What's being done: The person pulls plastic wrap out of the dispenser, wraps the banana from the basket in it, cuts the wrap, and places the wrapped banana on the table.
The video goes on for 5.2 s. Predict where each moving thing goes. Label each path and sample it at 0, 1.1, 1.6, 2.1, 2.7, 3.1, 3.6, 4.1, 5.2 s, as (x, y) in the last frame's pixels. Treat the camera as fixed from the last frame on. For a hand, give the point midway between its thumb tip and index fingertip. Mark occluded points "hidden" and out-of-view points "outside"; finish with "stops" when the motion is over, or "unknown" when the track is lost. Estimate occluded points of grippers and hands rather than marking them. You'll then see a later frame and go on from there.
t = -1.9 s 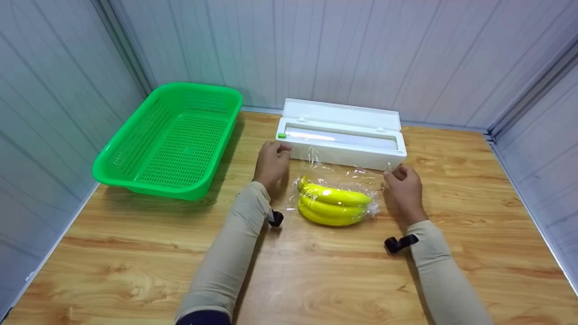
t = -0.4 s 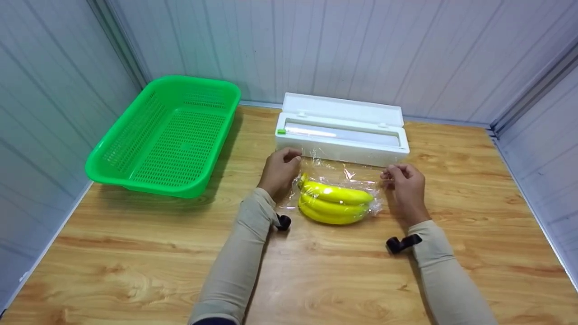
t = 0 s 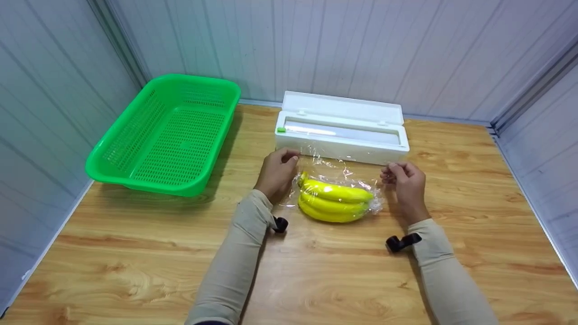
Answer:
left hand: (296, 154) (349, 180) (360, 199) (360, 197) (361, 200) (360, 199) stops
right hand: (386, 163) (389, 162) (393, 160) (401, 162) (404, 158) (403, 162) (397, 172) (386, 174) (368, 183)

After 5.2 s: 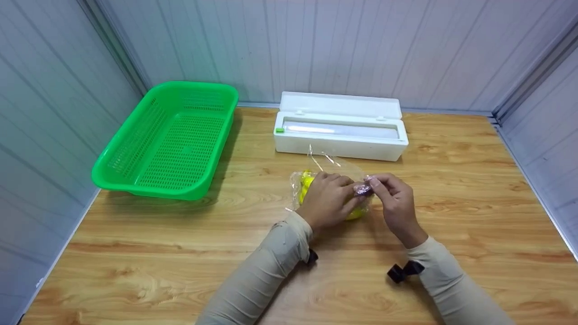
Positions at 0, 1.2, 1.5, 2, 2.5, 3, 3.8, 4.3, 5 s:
left hand: (357, 192) (355, 186) (357, 186) (356, 181) (353, 174) (348, 170) (342, 168) (346, 166) (348, 167)
right hand: (367, 178) (364, 188) (359, 186) (357, 188) (353, 188) stops

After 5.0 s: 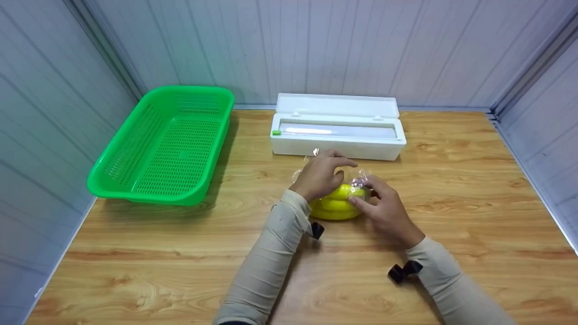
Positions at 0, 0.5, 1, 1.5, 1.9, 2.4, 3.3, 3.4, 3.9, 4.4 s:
yellow banana bunch: (335, 200) (335, 200) (335, 200) (336, 197) (338, 193) (340, 191) stops
left hand: (346, 168) (346, 171) (345, 170) (345, 159) (345, 158) (343, 154) (336, 165) (337, 165) (335, 166) (342, 173)
right hand: (349, 189) (348, 189) (348, 189) (355, 184) stops

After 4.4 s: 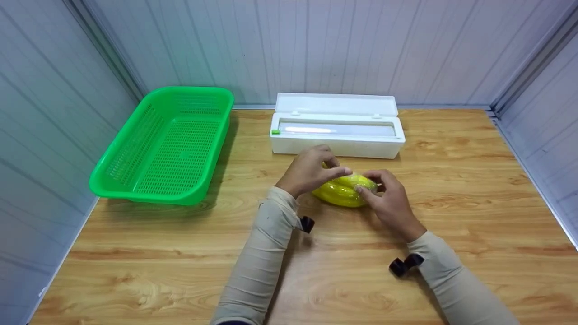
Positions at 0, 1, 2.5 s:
left hand: (341, 171) (339, 186) (338, 175)

